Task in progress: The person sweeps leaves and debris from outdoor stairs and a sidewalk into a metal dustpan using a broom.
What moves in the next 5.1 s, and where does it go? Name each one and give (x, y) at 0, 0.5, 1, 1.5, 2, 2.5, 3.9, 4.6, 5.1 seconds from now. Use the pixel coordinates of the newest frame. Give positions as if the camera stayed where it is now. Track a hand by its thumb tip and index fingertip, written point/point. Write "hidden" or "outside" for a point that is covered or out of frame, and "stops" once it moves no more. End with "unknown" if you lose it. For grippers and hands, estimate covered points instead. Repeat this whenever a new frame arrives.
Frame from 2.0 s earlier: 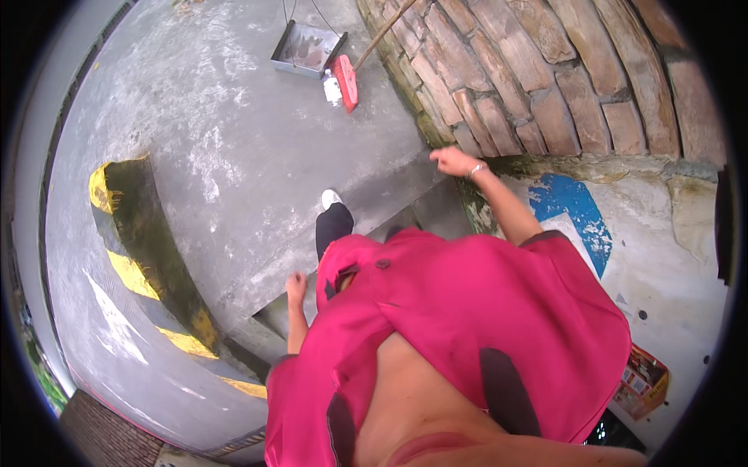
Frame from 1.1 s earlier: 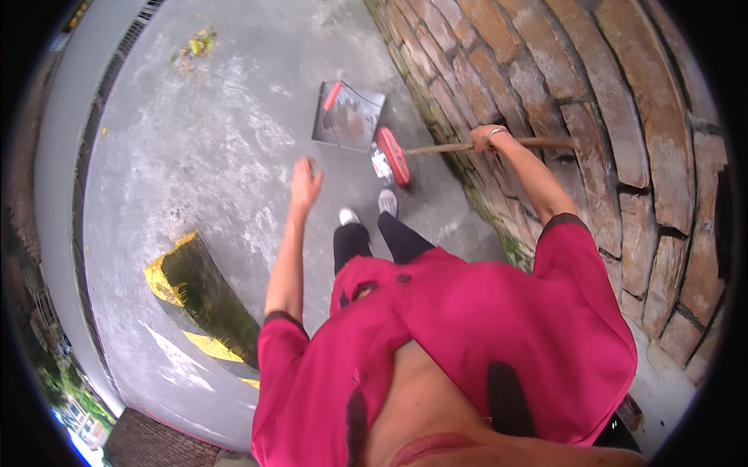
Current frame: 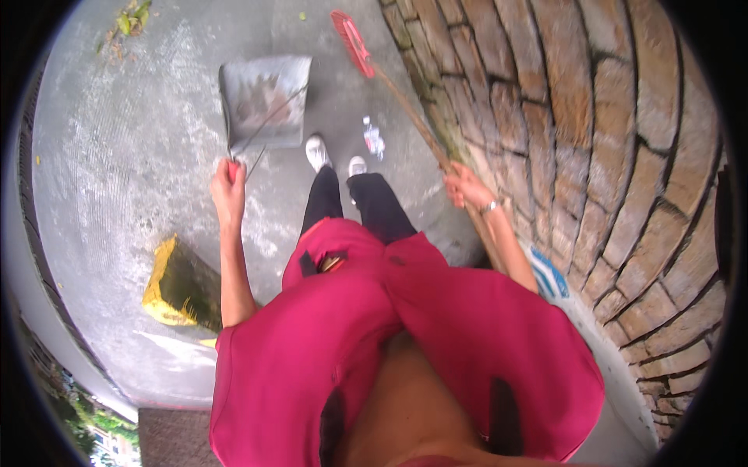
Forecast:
red broom with wooden handle: (355, 47) (333, 5) outside hidden hidden hidden (92, 24) outside hidden
metal dustpan with wire handle: (267, 103) (194, 137) (202, 128) (176, 85) (147, 53) (172, 23) (191, 18) (180, 14) (202, 3)
pile of green and brown leaves: (131, 21) (131, 21) (131, 21) (131, 21) (131, 21) (131, 21) (127, 9) (178, 1) outside
left hand: (241, 165)/(235, 169) (159, 190)/(156, 195) (148, 175)/(146, 179) (123, 124)/(124, 128) (97, 54)/(99, 58) (117, 10)/(121, 10) outside outside outside
right hand: (442, 179)/(442, 172) (332, 34)/(347, 32) outside unknown

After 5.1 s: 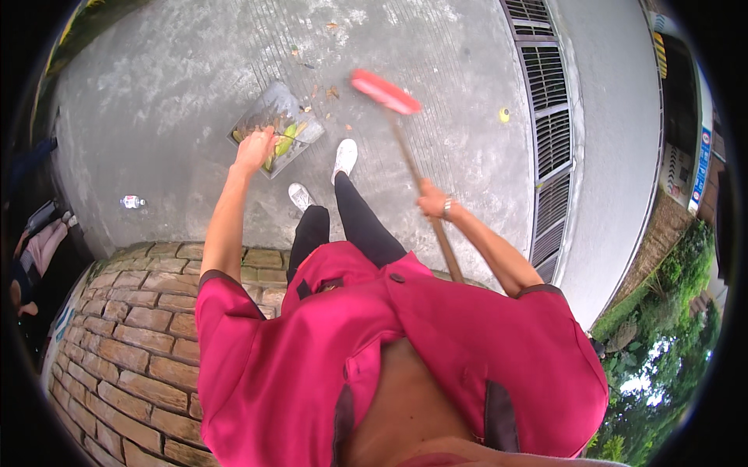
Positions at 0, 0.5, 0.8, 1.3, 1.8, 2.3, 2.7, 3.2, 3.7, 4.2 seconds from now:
red broom with wooden handle: (386, 92) (326, 33) (295, 75) (318, 120) (382, 192) (378, 203) (341, 196) (336, 207) (332, 204) (277, 151)
metal dustpan with wire handle: (278, 127) (258, 143) (255, 152) (239, 194) (239, 243) (232, 254) (218, 248) (212, 245) (215, 217) (217, 204)
pile of green and brown leaves: (278, 137) (262, 147) (268, 157) (262, 171) (257, 214) (251, 221) (243, 211) (238, 217) (233, 193) (233, 188)
left hand: (275, 138)/(268, 136) (257, 170)/(250, 172) (251, 164)/(247, 165) (238, 214)/(232, 213) (219, 251)/(215, 251) (208, 267)/(205, 271) (210, 259)/(207, 260) (202, 258)/(199, 259) (218, 233)/(214, 232) (209, 223)/(204, 224)
right hand: (419, 200)/(422, 189) (417, 130)/(412, 109) (377, 160)/(370, 136) (418, 234)/(414, 213) (429, 227)/(428, 220) (412, 239)/(413, 236) (414, 243)/(416, 240) (413, 280)/(413, 270) (371, 262)/(374, 262) (375, 271)/(374, 241)

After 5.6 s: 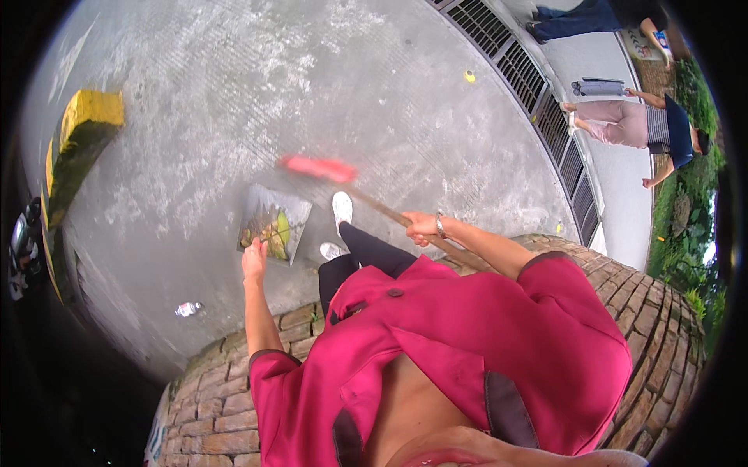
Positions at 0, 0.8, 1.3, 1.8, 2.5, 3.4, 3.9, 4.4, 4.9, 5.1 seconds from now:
red broom with wooden handle: (323, 169) (306, 148) (466, 141) (508, 222) (563, 140) (540, 105) (541, 142) (537, 140) (536, 136) (530, 136)
metal dustpan with wire handle: (275, 223) (257, 193) (283, 168) (386, 104) (445, 86) (431, 86) (411, 85) (399, 79) (370, 74) (358, 73)
pile of green and brown leaves: (270, 232) (257, 208) (278, 182) (378, 113) (437, 90) (424, 93) (410, 99) (403, 95) (378, 90) (369, 90)
left hand: (264, 243)/(258, 246) (230, 211)/(224, 213) (257, 167)/(252, 159) (341, 89)/(337, 80) (431, 63)/(420, 63) (407, 62)/(395, 62) (386, 58)/(374, 60) (375, 59)/(364, 60) (362, 52)/(352, 53) (354, 50)/(344, 50)
right hand: (407, 234)/(400, 223) (362, 230)/(356, 218) (448, 255)/(450, 248) (486, 213)/(492, 216) (536, 189)/(536, 189) (538, 180)/(535, 171) (531, 182)/(526, 184) (528, 177)/(522, 180) (524, 165)/(520, 169) (514, 160)/(512, 165)

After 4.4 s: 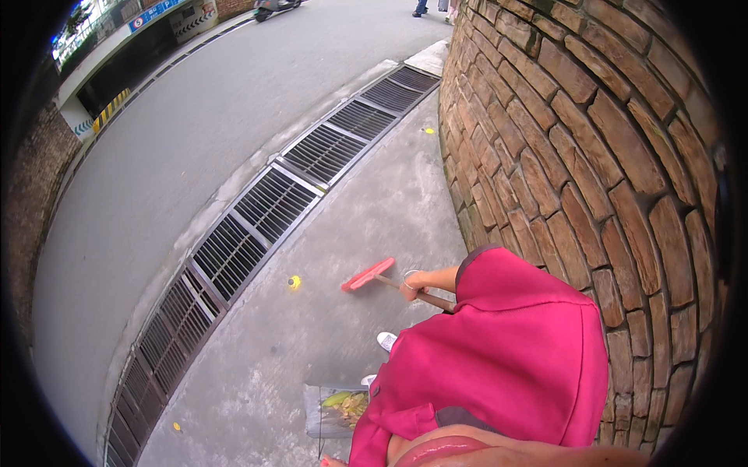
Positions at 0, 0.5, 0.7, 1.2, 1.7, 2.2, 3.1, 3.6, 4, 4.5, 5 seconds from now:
red broom with wooden handle: (369, 274) (368, 286) (369, 292) (343, 323) (253, 391) outside outside outside outside hidden hidden
metal dustpan with wire handle: (334, 411) (336, 433) (337, 441) (340, 452) (337, 463) outside outside outside outside hidden hidden
pile of green and brown leaves: (348, 406) (348, 426) (349, 432) (349, 449) (346, 460) outside outside outside outside hidden hidden
left hand: (325, 437)/(327, 442) (319, 442)/(320, 447) (318, 446)/(319, 451) outside outside outside outside outside outside unknown
right hand: (415, 295)/(417, 296) (406, 309)/(409, 310) (401, 319)/(406, 318) (362, 304)/(366, 300) (261, 389)/(264, 386) (203, 437)/(198, 436) (184, 466)/outside outside outside unknown

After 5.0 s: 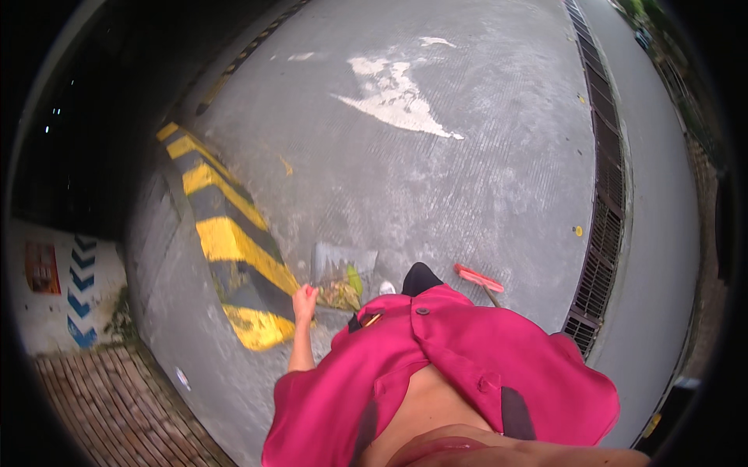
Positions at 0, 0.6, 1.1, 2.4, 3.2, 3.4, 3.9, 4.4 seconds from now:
red broom with wooden handle: (479, 279) (440, 132) (395, 101) (303, 45) (250, 41) (240, 45) (218, 47) (204, 54)
metal dustpan with wire handle: (342, 277) (316, 209) (304, 157) (261, 100) (221, 84) (212, 84) (200, 88) (183, 87)
pile of green and brown leaves: (340, 291) (326, 219) (313, 160) (268, 96) (227, 82) (218, 82) (203, 86) (186, 85)
left hand: (317, 289)/(310, 293) (289, 230)/(286, 235) (281, 175)/(280, 180) (250, 112)/(250, 113) (213, 93)/(214, 93) (206, 93)/(206, 92) (193, 94)/(194, 96) (177, 93)/(177, 94)
right hand: (509, 323)/(506, 310) (486, 197)/(478, 189) (452, 131)/(445, 131) (342, 39)/(338, 42) (276, 29)/(274, 33) (263, 29)/(261, 33) (240, 34)/(238, 38) (220, 43)/(219, 46)

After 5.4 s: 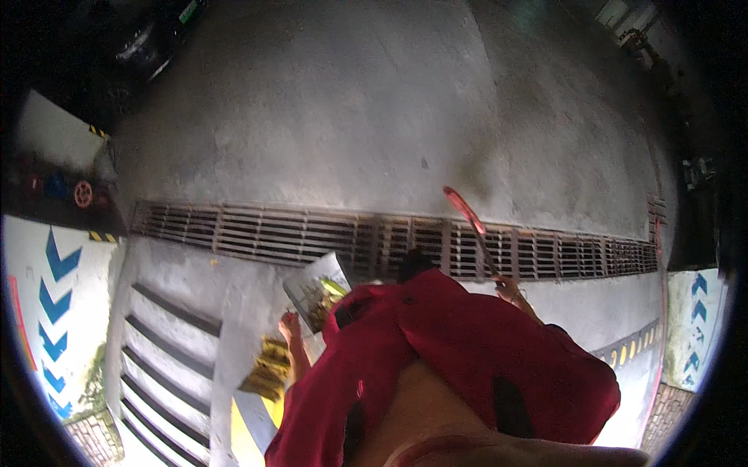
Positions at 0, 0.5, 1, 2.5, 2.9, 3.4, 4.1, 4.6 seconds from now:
red broom with wooden handle: (466, 211) (442, 138) (374, 65) (261, 10) (225, 26) (196, 65) (220, 32) (255, 25)
metal dustpan with wire handle: (317, 292) (294, 195) (283, 115) (255, 61) (251, 66) (248, 65) (221, 74) (219, 61)
pile of green and brown leaves: (326, 301) (305, 200) (291, 115) (262, 58) (257, 61) (253, 60) (226, 71) (223, 60)
left hand: (295, 311)/(293, 317) (273, 214)/(270, 222) (266, 129)/(266, 133) (255, 62)/(256, 63) (256, 64)/(258, 65) (257, 57)/(260, 57) (223, 76)/(224, 76) (210, 68)/(210, 70)
right hand: (496, 285)/(492, 276) (445, 137)/(446, 136) (381, 56)/(378, 57) (280, 0)/outside (250, 8)/(248, 11) (231, 33)/(231, 36) (257, 1)/(254, 4) (291, 0)/(288, 3)

